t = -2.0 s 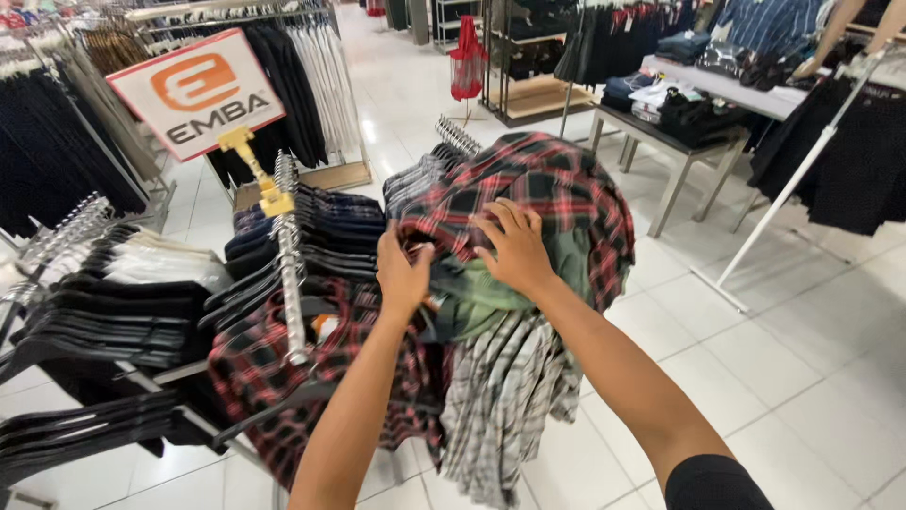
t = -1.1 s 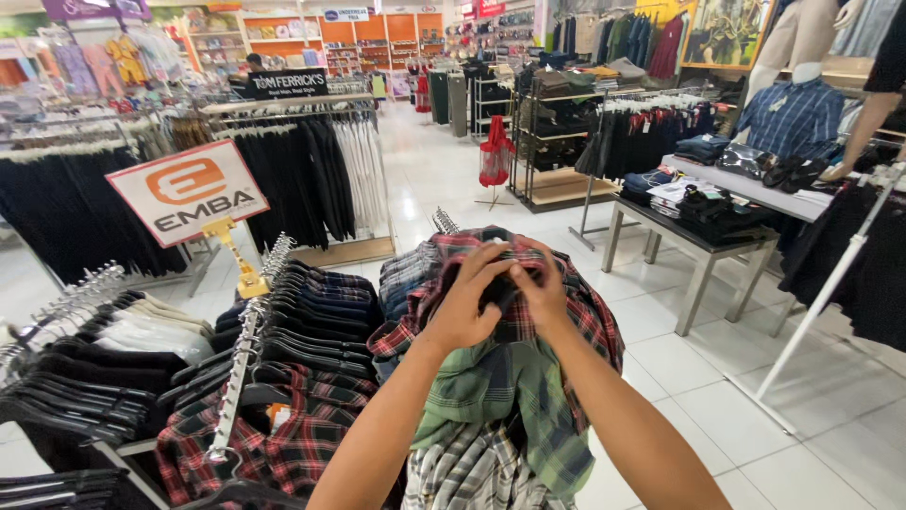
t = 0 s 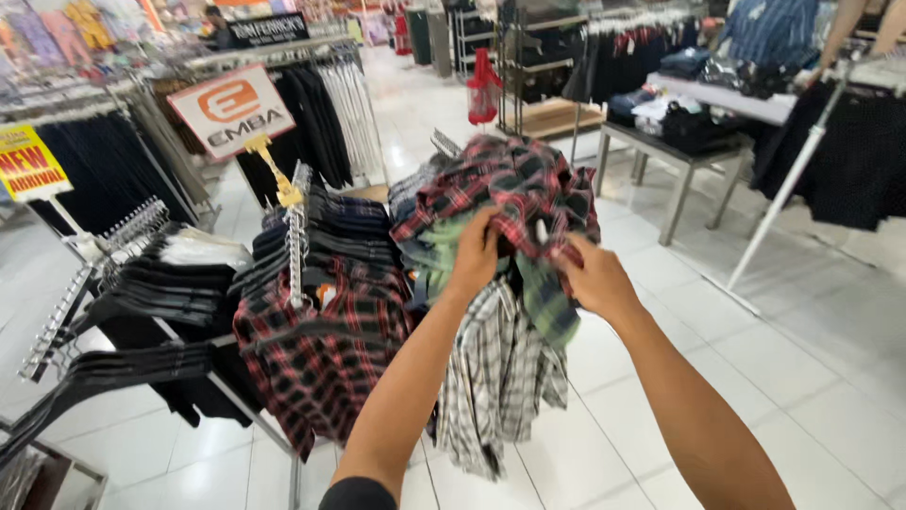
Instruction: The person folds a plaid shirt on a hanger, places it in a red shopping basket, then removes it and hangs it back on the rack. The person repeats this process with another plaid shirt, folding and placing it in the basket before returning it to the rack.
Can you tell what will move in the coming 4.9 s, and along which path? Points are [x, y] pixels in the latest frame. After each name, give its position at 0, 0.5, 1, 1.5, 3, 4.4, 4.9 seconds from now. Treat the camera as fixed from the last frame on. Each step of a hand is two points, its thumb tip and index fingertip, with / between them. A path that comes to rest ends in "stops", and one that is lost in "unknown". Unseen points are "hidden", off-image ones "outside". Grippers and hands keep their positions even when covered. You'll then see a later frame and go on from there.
red and black plaid shirt: [535, 205] [596, 264] [594, 315] [445, 446] [304, 433] [331, 398] [334, 386]
black plastic hanger: [307, 331] [307, 331] [307, 331] [307, 331] [318, 355] [318, 344] [311, 342]
left hand: [491, 228]/[500, 210] [557, 288]/[568, 274] [520, 275]/[520, 260] [372, 342]/[358, 342] [235, 422]/[237, 411] [308, 357]/[306, 353] [309, 356]/[309, 350]
right hand: [551, 257]/[558, 241] [647, 269]/[643, 261] [615, 268]/[632, 251] [478, 320]/[478, 308] [288, 368]/[306, 380] [388, 348]/[392, 335] [398, 335]/[392, 326]

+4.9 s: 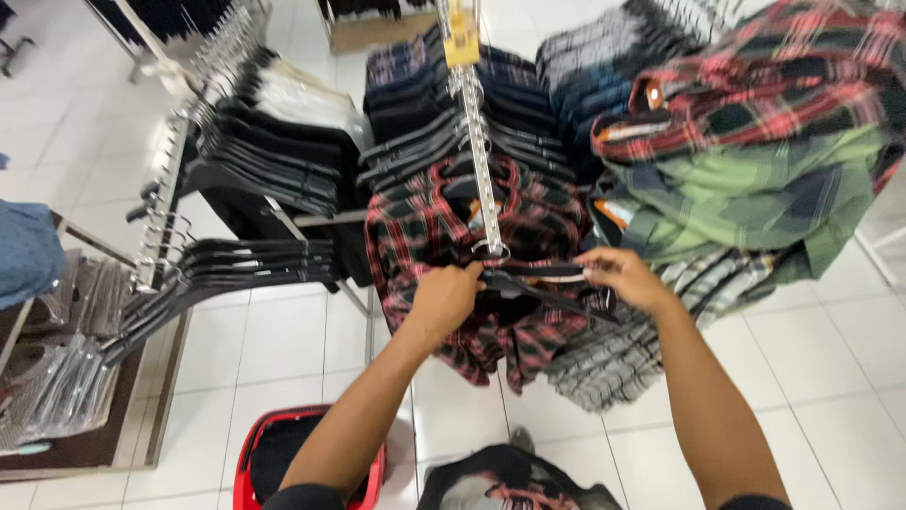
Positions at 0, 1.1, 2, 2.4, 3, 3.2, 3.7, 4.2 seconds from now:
red and black plaid shirt: [503, 323] [493, 330] [508, 313] [485, 334] [490, 329] [486, 332] stops
black plastic hanger: [504, 282] [502, 280] [495, 267] [483, 277] [493, 283] [494, 280] [492, 287] [493, 279]
left hand: [479, 284]/[475, 274] [491, 294]/[489, 274] [492, 272]/[475, 265] [459, 289]/[456, 255] [420, 290]/[418, 283] [414, 292]/[411, 286] [403, 339]/[390, 311] [384, 323]/[382, 306]
right hand: [586, 276]/[577, 260] [577, 276]/[574, 266] [588, 300]/[580, 280] [568, 298]/[563, 282] [554, 267]/[552, 260] [541, 285]/[541, 267] [539, 296]/[532, 268] [554, 271]/[546, 266]

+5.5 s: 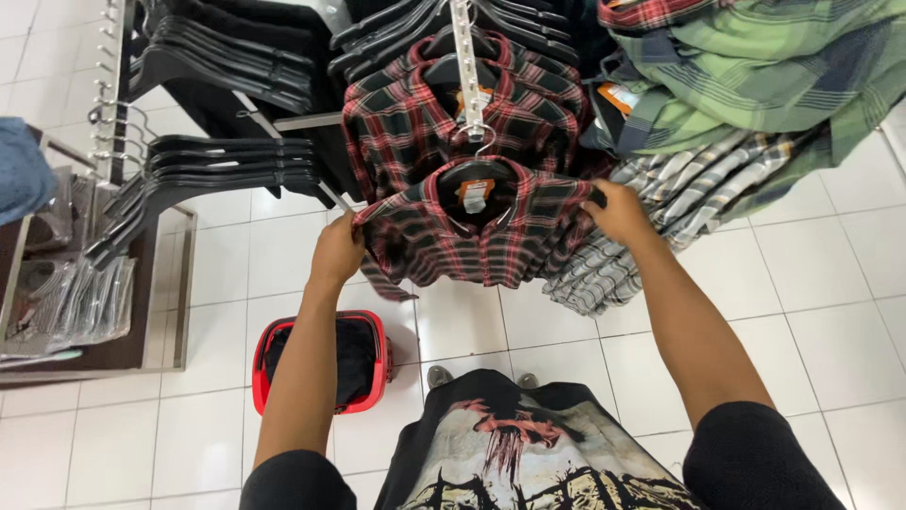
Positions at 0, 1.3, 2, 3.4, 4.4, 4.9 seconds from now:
red and black plaid shirt: [474, 234] [478, 236] [482, 217] [479, 238] [481, 251] [483, 255]
left hand: [358, 231]/[359, 226] [398, 216]/[381, 195] [459, 172]/[458, 156] [470, 300]/[461, 285] [469, 302]/[473, 290] [480, 322]/[470, 307]
right hand: [584, 205]/[587, 187] [565, 194]/[581, 166] [507, 184]/[507, 154] [506, 240]/[513, 235] [501, 318]/[502, 318] [500, 325]/[502, 324]

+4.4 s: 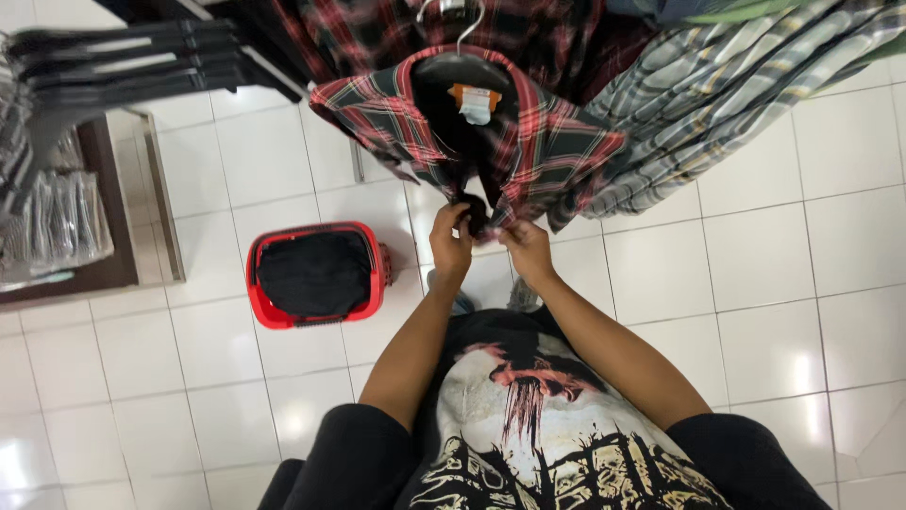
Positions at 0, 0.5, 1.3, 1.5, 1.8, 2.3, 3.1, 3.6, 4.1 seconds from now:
left hand: [462, 216]/[465, 203] [475, 239]/[463, 222] [487, 236]/[483, 229] [483, 234]/[483, 227] [486, 229]/[486, 221] [484, 214]/[487, 207] [504, 217]/[494, 211] [503, 219]/[501, 220] [496, 226]/[496, 231]
right hand: [499, 229]/[501, 229] [498, 241]/[500, 240] [490, 238]/[490, 239] [492, 235]/[489, 236] [496, 223]/[500, 224] [495, 210]/[497, 215] [509, 214]/[503, 207] [511, 222]/[508, 220] [506, 230]/[510, 226]

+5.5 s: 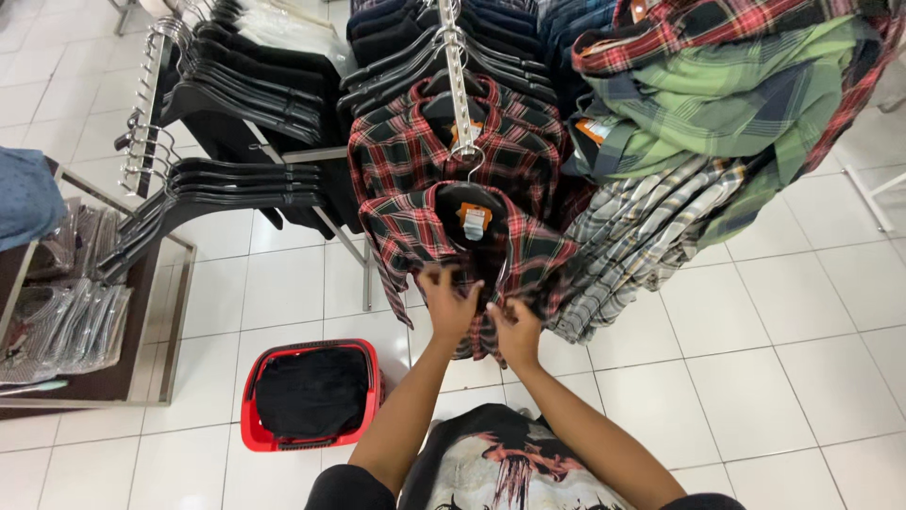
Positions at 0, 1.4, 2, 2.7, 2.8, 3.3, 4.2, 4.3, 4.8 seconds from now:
left hand: [481, 283]/[459, 267] [485, 298]/[484, 295] [486, 295]/[487, 294] [482, 294]/[482, 290] [480, 297]/[480, 291] [483, 295]/[485, 289] [490, 300]/[490, 294] stops
right hand: [487, 306]/[497, 307] [491, 299]/[492, 298] [488, 299]/[492, 296] [487, 299]/[486, 285] [483, 302]/[486, 293] [489, 294]/[489, 287] [497, 302]/[500, 304] stops

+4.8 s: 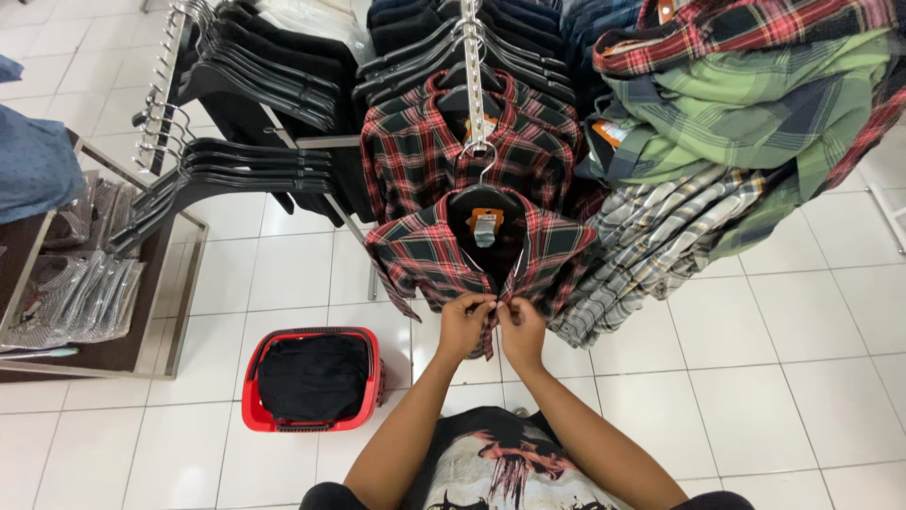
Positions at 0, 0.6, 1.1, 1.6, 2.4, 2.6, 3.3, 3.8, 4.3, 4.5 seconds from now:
red and black plaid shirt: [481, 265] [479, 260] [478, 260] [477, 260] [478, 257] [481, 256] [480, 261] [478, 256] [480, 249] [481, 246]
left hand: [493, 302]/[495, 296] [487, 302]/[488, 298] [490, 298]/[488, 298] [490, 296]/[489, 298] [480, 288]/[482, 290] [477, 288]/[476, 291] [487, 286]/[489, 277] [495, 284]/[485, 266] [487, 239]/[478, 238] [485, 233]/[479, 237]
right hand: [499, 305]/[503, 304] [499, 303]/[496, 299] [495, 307]/[493, 300] [495, 301]/[493, 298] [482, 291]/[489, 290] [486, 291]/[491, 292] [501, 290]/[503, 291] [512, 260]/[517, 263] [510, 266]/[509, 268] [504, 268]/[506, 267]

